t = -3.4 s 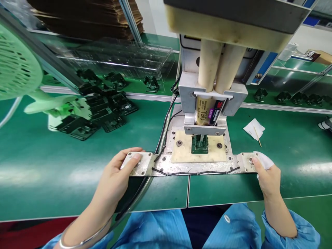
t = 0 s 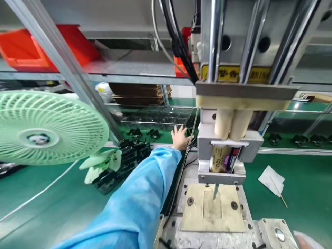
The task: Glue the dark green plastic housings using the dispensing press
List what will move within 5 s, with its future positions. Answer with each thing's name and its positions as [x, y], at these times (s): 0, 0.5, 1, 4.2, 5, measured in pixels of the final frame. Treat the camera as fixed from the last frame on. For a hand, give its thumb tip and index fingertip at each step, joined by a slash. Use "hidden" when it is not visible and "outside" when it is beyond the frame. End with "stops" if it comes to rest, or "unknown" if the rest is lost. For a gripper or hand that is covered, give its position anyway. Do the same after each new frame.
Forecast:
dark green plastic housing: hidden hidden [177, 202] [214, 200] [214, 200]
white wiping cloth: hidden hidden outside [297, 243] [293, 243]

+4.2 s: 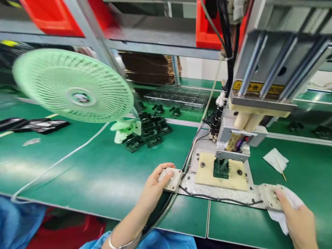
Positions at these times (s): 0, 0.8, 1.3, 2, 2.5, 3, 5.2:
right hand: [275, 190]/[278, 196] [274, 187]/[271, 189] [276, 189]/[277, 189] [278, 189]/[281, 189] [277, 190]/[281, 191] [276, 189]/[278, 189] unknown

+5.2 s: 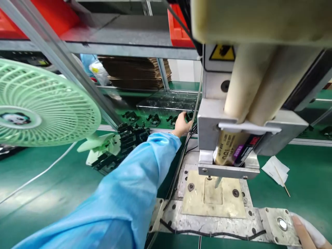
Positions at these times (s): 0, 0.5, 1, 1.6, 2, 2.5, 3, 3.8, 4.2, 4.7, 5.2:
dark green plastic housing: [172, 121] [171, 133] [168, 162] [211, 234] [214, 188] stops
white wiping cloth: hidden hidden [301, 235] [301, 236] [301, 236] [297, 234] [295, 230] stops

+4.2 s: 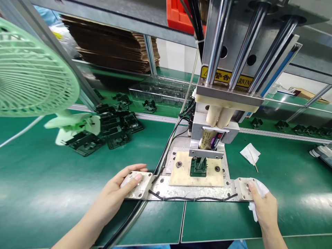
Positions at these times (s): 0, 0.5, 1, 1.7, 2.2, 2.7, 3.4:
dark green plastic housing: [198, 167] [198, 167] [198, 167] [198, 167] [198, 167] [198, 167] [197, 183]
left hand: [143, 172]/[145, 166] [142, 173]/[144, 166] [144, 173]/[145, 167] [144, 174]/[144, 167] [146, 174]/[145, 167] [163, 172]/[160, 151] [207, 170]/[189, 179]

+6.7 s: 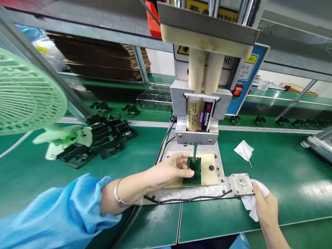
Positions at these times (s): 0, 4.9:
left hand: [197, 172]/[195, 161] [163, 172]/[156, 155]
right hand: [252, 182]/[249, 189] [244, 178]/[247, 179]

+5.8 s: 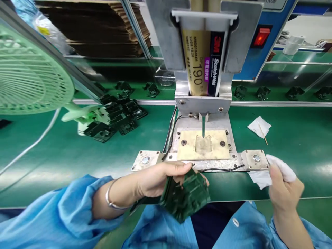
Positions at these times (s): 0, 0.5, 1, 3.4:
dark green plastic housing: [185, 195] outside [188, 206] hidden
white wiping cloth: [275, 171] [216, 224] [258, 205] hidden
left hand: [195, 165]/[206, 184] [208, 215]/[191, 237] [186, 239]/[186, 179] unknown
right hand: [267, 165]/[264, 158] outside/[215, 245] [242, 213]/[237, 199] unknown

